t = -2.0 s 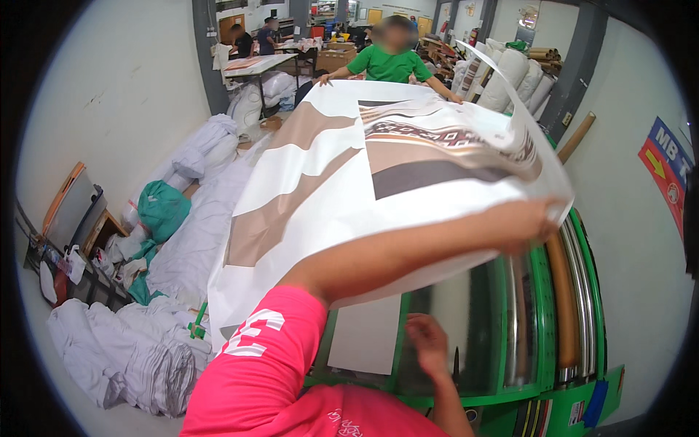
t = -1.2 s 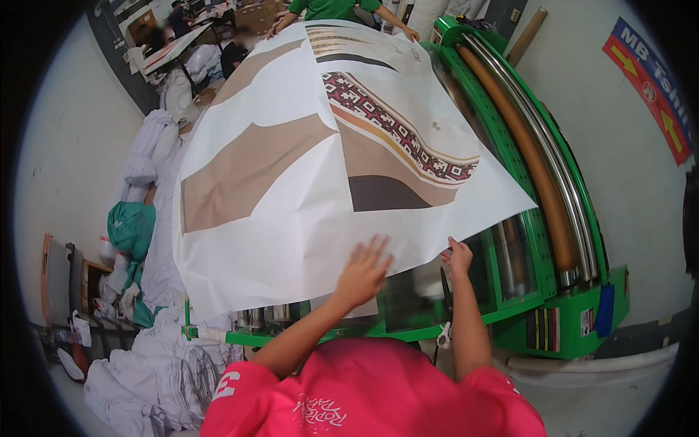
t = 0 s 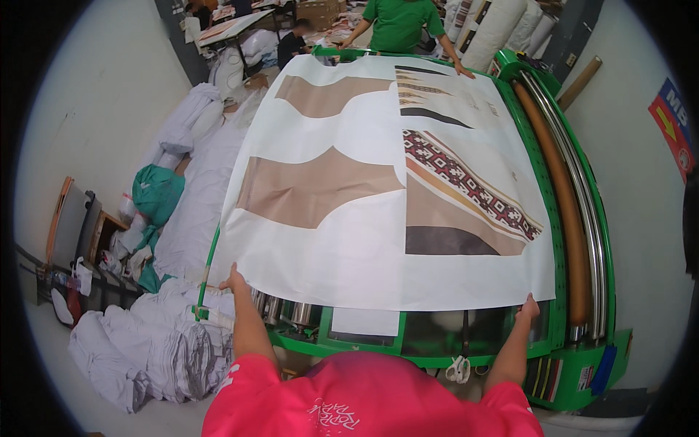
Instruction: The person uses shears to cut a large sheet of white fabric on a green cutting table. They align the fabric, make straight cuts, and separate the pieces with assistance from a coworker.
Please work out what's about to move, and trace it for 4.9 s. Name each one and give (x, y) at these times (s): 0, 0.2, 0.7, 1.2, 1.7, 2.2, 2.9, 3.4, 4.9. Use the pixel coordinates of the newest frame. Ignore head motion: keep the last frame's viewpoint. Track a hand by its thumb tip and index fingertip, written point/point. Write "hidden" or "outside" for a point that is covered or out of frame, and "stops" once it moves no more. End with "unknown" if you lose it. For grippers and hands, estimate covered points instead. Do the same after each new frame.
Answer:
shears with white handles: (462, 353) (462, 353) (462, 353) (462, 353) (462, 353) (482, 342) (482, 340) (498, 350) (510, 293)
small plain white fabric piece: (366, 321) (366, 321) (366, 321) (366, 321) (366, 321) (366, 321) (361, 337) (362, 344) (344, 333)
left hand: (232, 260)/(223, 278) (233, 269)/(226, 290) (220, 277)/(222, 280) (267, 262)/(248, 255) (350, 284)/(338, 260) unknown
right hand: (531, 291)/(525, 297) (541, 296)/(534, 302) (532, 294)/(528, 298) (519, 298)/(515, 303) (500, 308)/(501, 316) (468, 364)/(486, 351) (475, 348)/(473, 335) (497, 350)/(489, 345) (505, 303)/(505, 292)

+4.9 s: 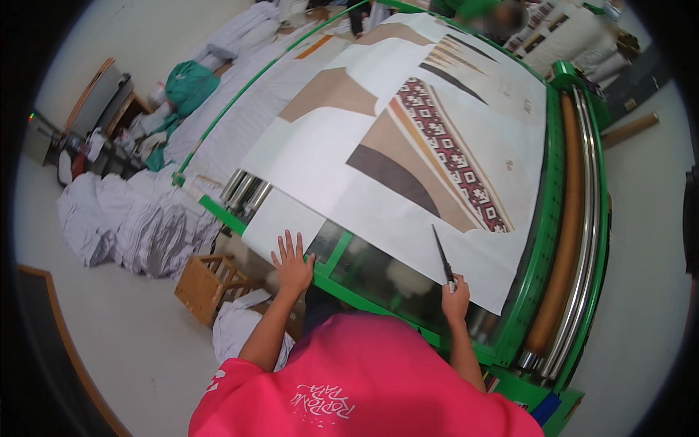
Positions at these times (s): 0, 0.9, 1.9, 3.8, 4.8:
shears with white handles: (447, 268) (455, 263) (443, 266) (407, 275) (427, 283)
small plain white fabric piece: (278, 229) (300, 246) stops
left hand: (313, 254)/(297, 236) (320, 283)/(303, 264) (325, 281)/(312, 264) (372, 271)/(362, 242) (365, 262)/(360, 238)
right hand: (447, 286)/(454, 275) (454, 285)/(461, 273) (452, 286)/(448, 277) (425, 290)/(416, 284) (445, 291)/(429, 285)

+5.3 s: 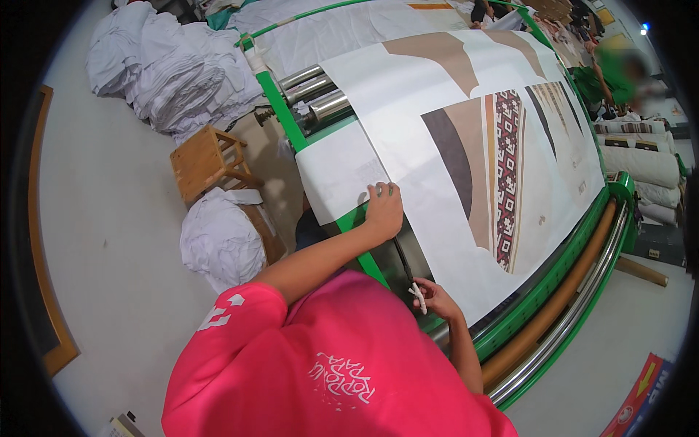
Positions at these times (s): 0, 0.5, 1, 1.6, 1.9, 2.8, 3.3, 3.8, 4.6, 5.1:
shears with white handles: (410, 275) (403, 249) (403, 248) (395, 241) (386, 229) (375, 209) (373, 204) (364, 195) (354, 186) (361, 193)
small plain white fabric piece: (336, 175) (336, 176) (336, 176) (337, 174) (337, 172) (335, 177) (334, 177) (330, 179) (309, 170) (308, 175)
left hand: (393, 212)/(393, 193) (401, 210)/(395, 197) (397, 212)/(393, 199) (396, 212)/(394, 198) (397, 212)/(396, 197) (400, 210)/(397, 197) (407, 211)/(397, 197) (423, 210)/(398, 198) (391, 180)/(384, 171) (322, 175)/(318, 173)
right hand: (416, 302)/(413, 278) (402, 263)/(401, 257) (409, 268)/(409, 265) (399, 261)/(398, 255) (392, 255)/(392, 247) (381, 239)/(384, 237) (383, 230)/(381, 228) (379, 216)/(377, 218) (359, 208)/(361, 207) (357, 210)/(361, 211)

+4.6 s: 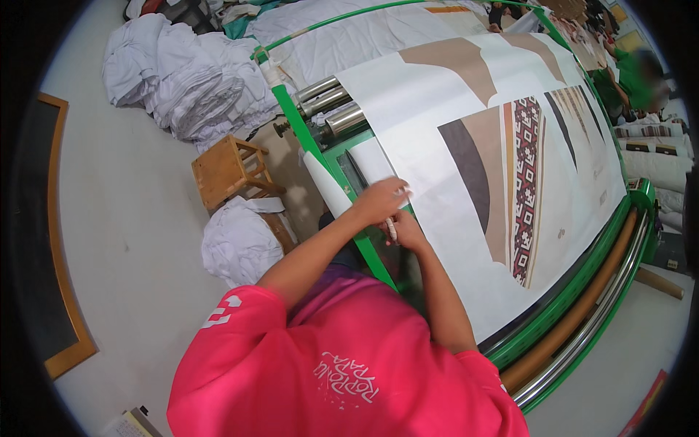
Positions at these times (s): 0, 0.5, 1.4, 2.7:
shears with white handles: (371, 199) (378, 206) (385, 255) (421, 282)
small plain white fabric piece: (327, 184) (326, 187) (462, 149) (424, 207)
left hand: (406, 195)/(400, 185) (340, 187)/(336, 185) (464, 206)/(468, 197) (376, 170)/(380, 174)
right hand: (376, 222)/(378, 220) (373, 224)/(378, 224) (380, 274)/(385, 266) (413, 305)/(419, 295)

